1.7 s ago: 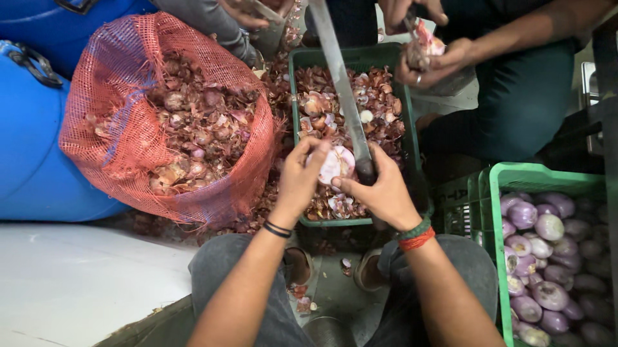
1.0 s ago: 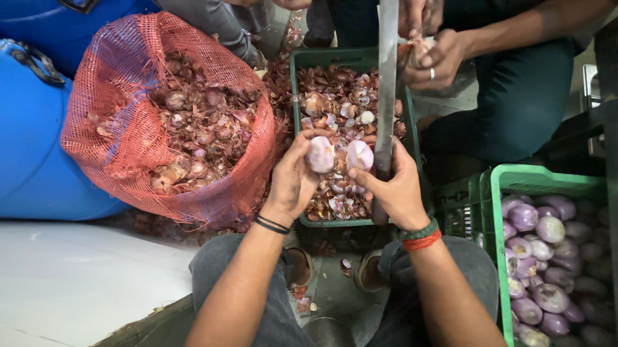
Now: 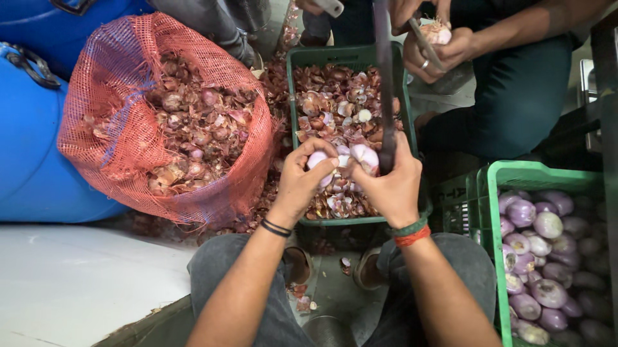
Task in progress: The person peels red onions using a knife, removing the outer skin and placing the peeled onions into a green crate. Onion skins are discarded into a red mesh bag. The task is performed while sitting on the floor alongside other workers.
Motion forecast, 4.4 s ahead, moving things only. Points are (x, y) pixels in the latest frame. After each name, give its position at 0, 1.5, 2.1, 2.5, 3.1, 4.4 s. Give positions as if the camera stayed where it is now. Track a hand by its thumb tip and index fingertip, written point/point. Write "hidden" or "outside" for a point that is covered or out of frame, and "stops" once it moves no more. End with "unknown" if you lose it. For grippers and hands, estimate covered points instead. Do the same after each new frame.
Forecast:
long steel knife with black handle: (385, 82) (318, 89) (305, 83) (296, 83) (278, 105) (304, 94)
red onion half: (363, 159) (312, 157) (320, 169) (317, 166) (322, 168) (329, 157)
red onion half: (320, 166) (316, 188) (320, 193) (312, 195) (320, 198) (318, 190)
left hand: (334, 159)/(330, 155) (292, 143)/(325, 151) (301, 152)/(324, 166) (301, 145)/(329, 145) (307, 147)/(325, 145) (318, 147)/(323, 152)
right hand: (354, 159)/(375, 140) (360, 159)/(360, 165) (311, 188)/(327, 161) (320, 180)/(317, 189) (334, 178)/(340, 172) (336, 177)/(354, 166)

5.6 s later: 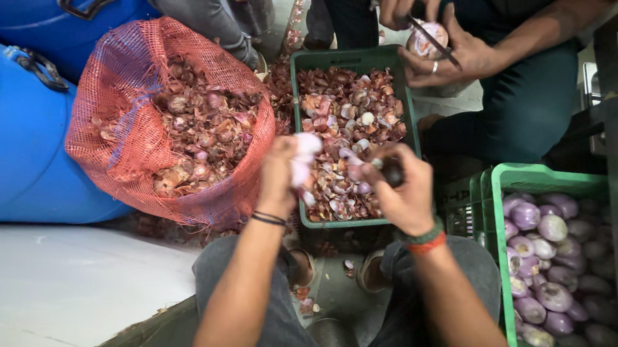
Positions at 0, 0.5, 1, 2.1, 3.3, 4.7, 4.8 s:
long steel knife with black handle: (390, 166) (308, 118) (323, 127) (308, 89) (292, 95) (339, 80) (341, 80)
red onion half: (306, 147) (410, 187) hidden hidden hidden hidden hidden
red onion half: (300, 174) (379, 227) (321, 173) (298, 159) (317, 159) (317, 169) (313, 167)
left hand: (299, 140)/(304, 137) (414, 184)/(420, 164) (319, 121)/(336, 129) (283, 145)/(308, 141) (323, 173)/(308, 149) (306, 178)/(312, 147) (298, 170)/(311, 143)
right hand: (366, 166)/(373, 162) (342, 186)/(339, 174) (347, 176)/(359, 163) (353, 163)/(361, 155) (339, 171)/(350, 166) (367, 156)/(377, 158) (370, 154)/(380, 154)

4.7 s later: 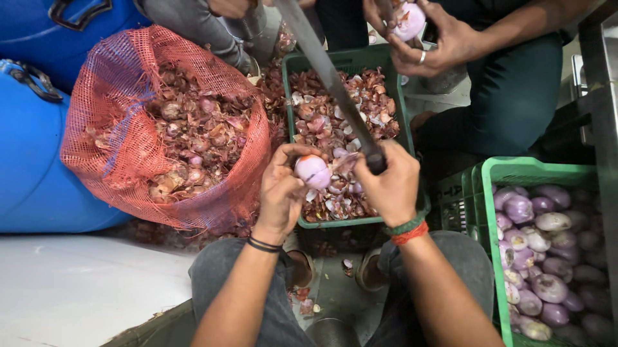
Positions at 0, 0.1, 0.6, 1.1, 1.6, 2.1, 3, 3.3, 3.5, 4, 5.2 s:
long steel knife with black handle: (331, 82) (333, 82) (276, 108) (289, 102) (263, 106) (268, 104) (286, 102) (326, 90) (341, 88) (317, 129) (265, 148)
red onion half: (313, 172) (308, 170) (292, 173) (305, 188) (304, 177) (284, 146) (319, 168) (324, 170) (319, 164) (378, 180) hidden
left hand: (302, 181)/(307, 150) (294, 174)/(306, 146) (269, 155)/(295, 157) (290, 172)/(303, 167) (291, 166)/(303, 158) (301, 158)/(280, 130) (337, 184)/(315, 152) (335, 187)/(324, 153) (323, 183)/(315, 148) (389, 186)/(382, 147) (193, 170)/(169, 157)
right hand: (362, 156)/(372, 158) (365, 155)/(375, 154) (296, 198)/(317, 174) (292, 203)/(322, 174) (308, 191)/(306, 196) (330, 180)/(327, 184) (346, 159)/(351, 163) (342, 169)/(344, 166) (346, 165)/(349, 158) (347, 186)/(354, 169) (334, 195)/(331, 171)

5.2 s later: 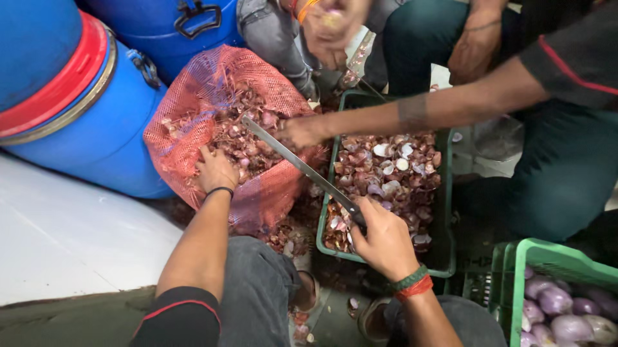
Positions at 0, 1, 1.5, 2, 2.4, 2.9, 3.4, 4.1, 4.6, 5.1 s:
long steel knife with black handle: (304, 169) (344, 132) (317, 145) (358, 137) (345, 137) (324, 139) (370, 123) (338, 126) (362, 128) (357, 177)
oblong red onion: hidden (329, 207) (320, 190) (330, 179) (335, 199) (336, 201) (343, 208) (342, 197) (335, 198) (352, 211)
left hand: (237, 172)/(221, 155) (310, 177)/(334, 185) (305, 174)/(324, 183) (312, 165)/(322, 170) (325, 176)/(344, 181) (330, 178)/(343, 182) (339, 181)/(348, 190) (335, 179)/(339, 180) (326, 177)/(337, 184) (370, 199)/(368, 188)
right hand: (355, 227)/(357, 204) (349, 213)/(361, 179) (329, 226)/(341, 193) (371, 214)/(378, 181) (354, 215)/(363, 182) (334, 222)/(348, 186) (356, 212)/(367, 182) (358, 208)/(364, 210) (367, 197)/(367, 201) (360, 218)/(369, 209)

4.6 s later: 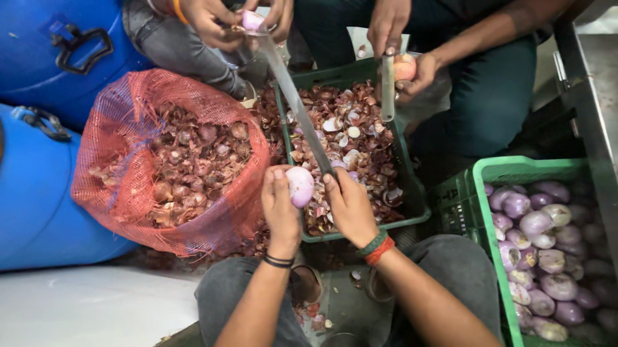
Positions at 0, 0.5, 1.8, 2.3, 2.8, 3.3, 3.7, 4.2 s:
long steel knife with black handle: (297, 108) (311, 159) (290, 178) (269, 148) (252, 140) (257, 117) (265, 124) (272, 113)
oblong red onion: (298, 186) (315, 194) hidden hidden (555, 251) stops
small round red onion: hidden hidden hidden hidden (266, 180) (292, 185) (266, 167) (291, 184)
left hand: (278, 169)/(293, 172) (325, 178)/(320, 168) (153, 189)/(140, 186) (152, 195)/(148, 178) (242, 161)/(268, 168) (274, 169)/(291, 175) (239, 150)/(263, 153) (268, 167)/(284, 163)
right hand: (326, 176)/(327, 180) (327, 198)/(333, 186) (324, 209)/(328, 195) (304, 197)/(314, 191) (294, 202)/(287, 169) (293, 205)/(300, 163) (320, 204)/(301, 177) (303, 193)/(305, 153)

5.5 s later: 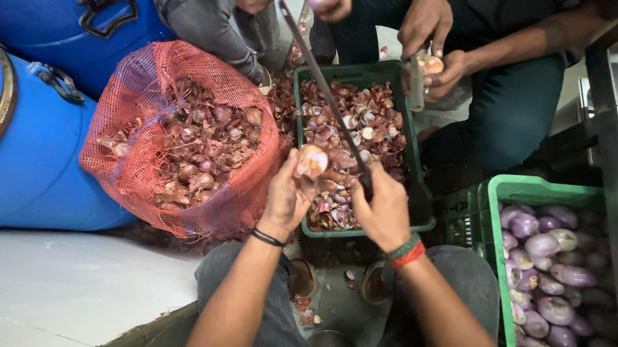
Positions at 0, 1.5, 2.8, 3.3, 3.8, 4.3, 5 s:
long steel knife with black handle: (328, 98) (297, 110) (362, 99) (343, 102) (328, 102) (347, 101) (331, 100)
small round red onion: (312, 161) (338, 184) (334, 165) (344, 172) (335, 171) (337, 169) (332, 176)
left hand: (296, 150)/(322, 145) (342, 202)/(347, 168) (334, 175)/(333, 147) (345, 187)/(344, 155) (345, 182)/(339, 151) (343, 178)/(339, 152) (323, 159)/(340, 163)
right hand: (353, 177)/(362, 172) (359, 190)/(362, 178) (364, 171)/(374, 153) (359, 180)/(362, 165) (351, 186)/(354, 167) (355, 177)/(359, 161) (359, 175)/(361, 161)

